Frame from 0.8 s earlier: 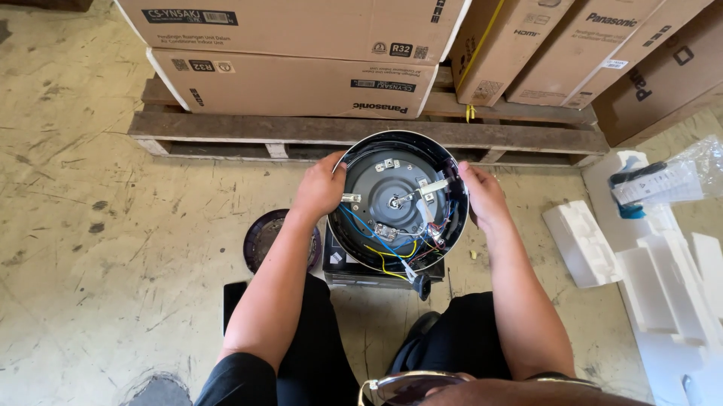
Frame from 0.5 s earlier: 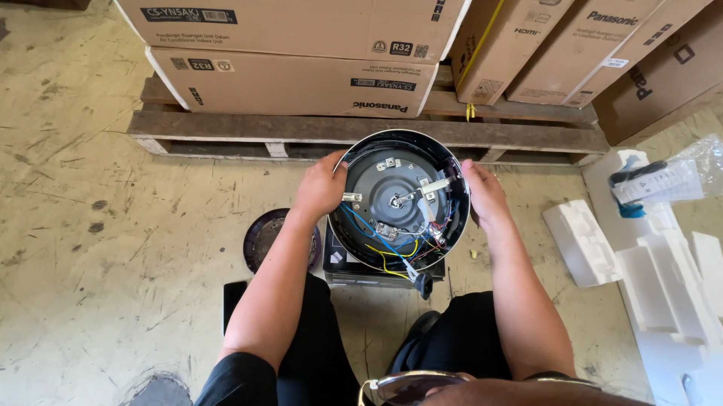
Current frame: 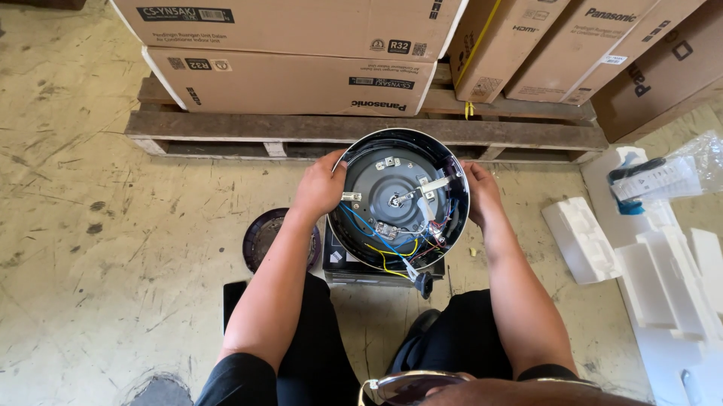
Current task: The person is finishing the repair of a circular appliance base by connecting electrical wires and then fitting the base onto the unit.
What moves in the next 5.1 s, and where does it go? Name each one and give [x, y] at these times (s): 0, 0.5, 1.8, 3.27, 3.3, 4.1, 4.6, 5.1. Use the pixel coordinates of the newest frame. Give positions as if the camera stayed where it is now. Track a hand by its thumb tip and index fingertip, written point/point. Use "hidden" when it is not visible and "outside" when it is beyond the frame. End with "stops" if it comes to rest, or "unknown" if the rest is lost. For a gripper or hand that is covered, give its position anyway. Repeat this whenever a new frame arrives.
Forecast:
right hand: [461, 160]/[453, 170] [456, 163]/[452, 169] [470, 156]/[464, 163] [461, 173]/[454, 166] [460, 175]/[453, 167] [465, 171]/[458, 182] [473, 161]/[461, 183] [457, 172]/[453, 187]

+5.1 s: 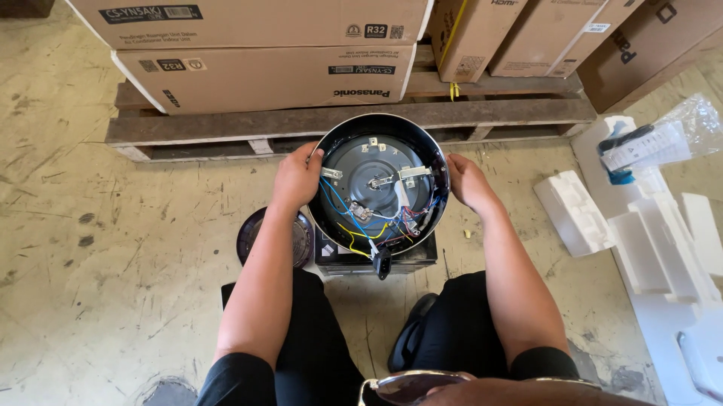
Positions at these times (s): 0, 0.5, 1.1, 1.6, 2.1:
right hand: [441, 155]/[438, 171] [446, 151]/[439, 165] [446, 160]/[442, 166] [456, 146]/[457, 155] [472, 137]/[476, 138]

